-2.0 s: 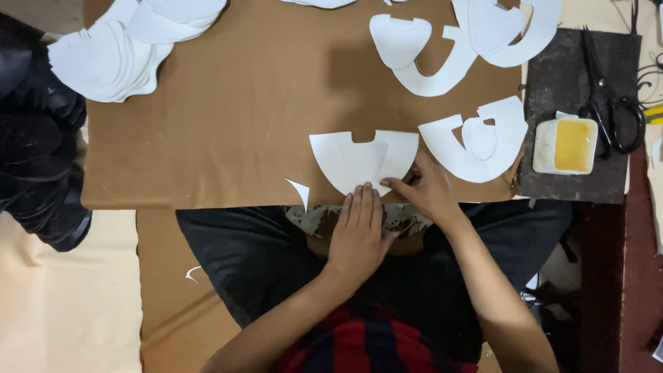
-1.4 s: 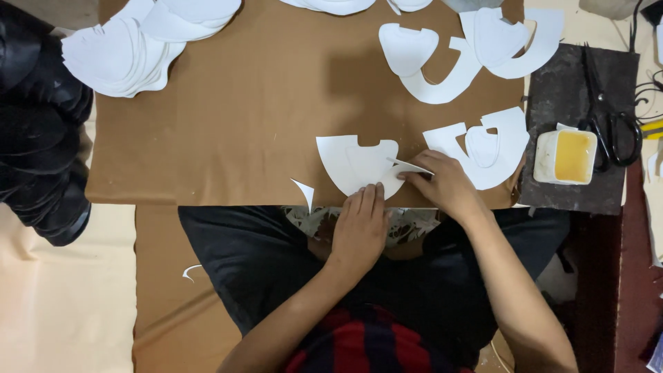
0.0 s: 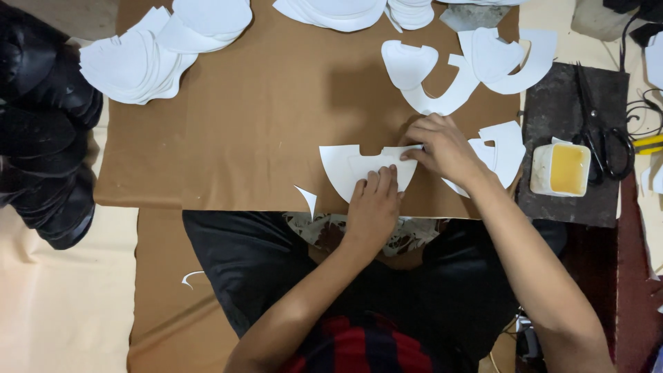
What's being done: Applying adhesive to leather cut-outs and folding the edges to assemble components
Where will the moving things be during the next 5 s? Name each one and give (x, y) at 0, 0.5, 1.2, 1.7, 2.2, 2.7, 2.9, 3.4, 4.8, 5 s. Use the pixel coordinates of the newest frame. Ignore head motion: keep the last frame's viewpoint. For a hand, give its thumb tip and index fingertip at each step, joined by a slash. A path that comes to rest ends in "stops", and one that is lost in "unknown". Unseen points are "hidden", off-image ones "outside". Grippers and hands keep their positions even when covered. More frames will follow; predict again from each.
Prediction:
left hand: (404, 189)/(394, 170) (405, 191)/(393, 175) (390, 195)/(384, 172) (359, 206)/(358, 188) (373, 202)/(376, 178) (381, 204)/(381, 177) (382, 202)/(380, 177) (378, 191)/(367, 167) (364, 184)/(387, 171) (365, 184)/(386, 175)
right hand: (402, 157)/(407, 146) (389, 149)/(397, 142) (382, 155)/(388, 144) (354, 230)/(360, 214) (384, 171)/(401, 153) (386, 165)/(399, 160) (403, 149)/(400, 152) (396, 169)/(400, 166) (411, 164)/(411, 165) (408, 179)/(412, 174)

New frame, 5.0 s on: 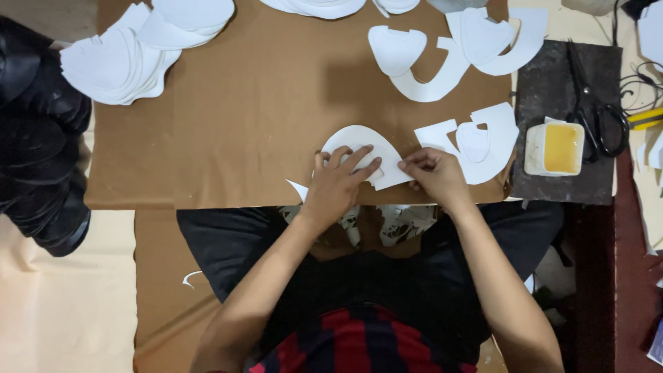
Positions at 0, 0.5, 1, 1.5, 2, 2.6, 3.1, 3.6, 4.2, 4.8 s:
left hand: (357, 174)/(379, 164) (355, 174)/(379, 174) (366, 175)/(376, 171) (359, 168)/(368, 144) (348, 166)/(354, 142) (347, 173)/(352, 148) (348, 179)/(345, 158) (353, 192)/(341, 158) (344, 191)/(348, 167) (346, 188)/(354, 153)
right hand: (402, 167)/(405, 162) (400, 171)/(405, 166) (376, 178)/(394, 176) (376, 182)/(392, 177) (364, 166)/(356, 140) (375, 201)/(381, 168) (377, 184)/(384, 164) (375, 190)/(387, 157) (384, 171)/(388, 156) (371, 150)/(393, 137)

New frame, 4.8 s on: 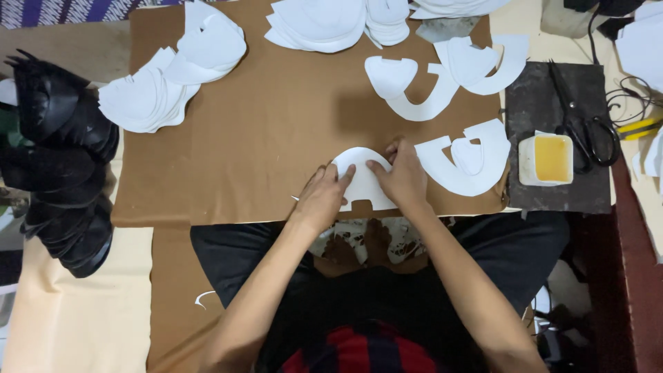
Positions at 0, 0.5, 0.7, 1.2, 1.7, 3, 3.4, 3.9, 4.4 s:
white notched half-round leather assembly: (362, 177) (359, 176) (359, 178) (367, 148) (349, 115) (331, 13) stops
white U-shaped leather cut-out: (424, 109) (424, 109) (424, 109) (424, 109) (424, 109) (414, 102) (411, 98) (419, 114) (402, 140)
small white shield-shaped insert: (391, 77) (391, 77) (391, 77) (391, 77) (391, 77) (388, 63) (364, 150) (364, 173) (370, 178)
left hand: (347, 201)/(354, 168) (348, 200)/(355, 165) (344, 200)/(350, 169) (375, 186)/(372, 176) (355, 112)/(334, 112) (366, 72)/(365, 66) (354, 164)/(356, 155) (378, 194)/(363, 159) (387, 194)/(374, 165)
right hand: (369, 165)/(389, 152) (358, 162)/(370, 145) (354, 163)/(362, 147) (359, 170)/(372, 162) (388, 158)/(388, 167) (399, 122)/(400, 100) (394, 120)/(394, 99) (419, 113)/(426, 83) (408, 146)/(430, 117)

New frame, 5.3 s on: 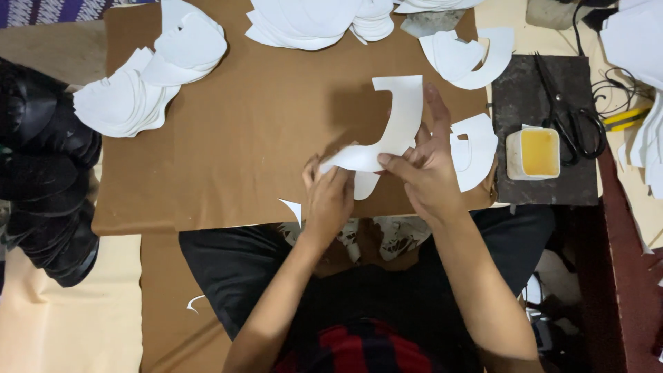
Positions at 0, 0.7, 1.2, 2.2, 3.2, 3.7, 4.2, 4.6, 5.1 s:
white U-shaped leather cut-out: (392, 140) (365, 202) (363, 202) (358, 191) (358, 190) (357, 189) (350, 188) stops
left hand: (354, 172)/(359, 167) (355, 192)/(348, 172) (350, 201)/(338, 199) (343, 187)/(327, 191) (345, 191)/(301, 146) (367, 219)/(369, 197) (380, 222)/(369, 195) (383, 210)/(369, 188) (390, 203)/(372, 180)
right hand: (382, 157)/(434, 88) (384, 185)/(397, 155) (371, 196)/(385, 172) (370, 188)/(389, 177) (371, 182)/(389, 175) (369, 186)/(388, 175) (386, 183)/(389, 178) (380, 176)/(389, 161) (391, 165)/(391, 152)

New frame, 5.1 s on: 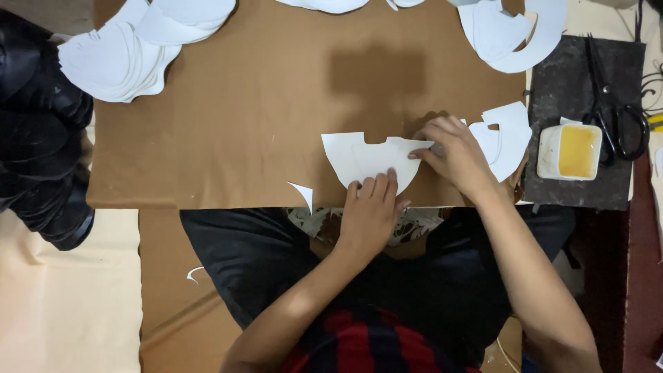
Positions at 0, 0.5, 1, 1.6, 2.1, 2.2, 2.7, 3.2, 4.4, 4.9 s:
white U-shaped leather cut-out: (373, 175) (373, 173) (373, 172) (371, 173) (352, 153) (351, 151) (371, 145) stops
small white shield-shaped insert: (374, 163) (374, 163) (374, 163) (372, 162) (357, 165) (357, 165) (372, 159) stops
left hand: (410, 198)/(393, 171) (411, 190)/(397, 174) (406, 186)/(398, 172) (402, 186)/(400, 168) (352, 194)/(353, 173) (350, 194)/(355, 172) (375, 189)/(385, 166) (396, 193)/(388, 160) (374, 169)/(391, 147) (375, 167)/(392, 154)
right hand: (414, 155)/(415, 140) (404, 147)/(409, 134) (397, 140)/(405, 131) (388, 140)/(400, 122) (363, 203)/(363, 193) (366, 206)/(367, 197) (392, 152)/(408, 142) (402, 138)/(401, 131) (406, 156)/(409, 143) (410, 163)/(417, 160)

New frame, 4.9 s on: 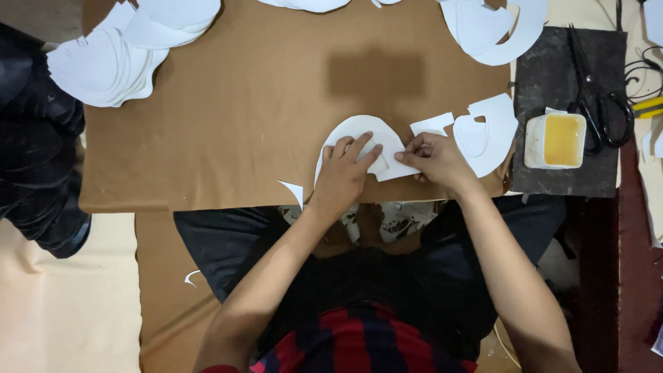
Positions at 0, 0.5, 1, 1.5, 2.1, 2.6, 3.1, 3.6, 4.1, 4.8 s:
white U-shaped leather cut-out: (363, 137) (364, 137) (363, 137) (366, 140) (366, 139) (383, 166) (396, 209) (389, 211) (384, 193) (386, 183)
small white shield-shaped insert: (365, 153) (366, 154) (365, 155) (367, 156) (366, 155) (383, 185) (394, 226) (387, 228) (383, 208) (384, 202)
left hand: (364, 163)/(381, 149) (375, 169)/(383, 164) (374, 167)/(384, 163) (374, 170)/(386, 162) (347, 157)/(328, 124) (374, 180)/(369, 171) (388, 210)/(381, 206) (389, 208)/(376, 212) (368, 194)/(362, 197) (375, 236)/(365, 200)
right hand: (399, 157)/(406, 155) (398, 189)/(399, 165) (401, 179)/(397, 174) (385, 207)/(379, 184) (385, 168)/(402, 131) (389, 170)/(400, 174) (397, 199)/(396, 198) (388, 216)/(394, 185) (394, 220)/(401, 202) (389, 228)/(399, 211)

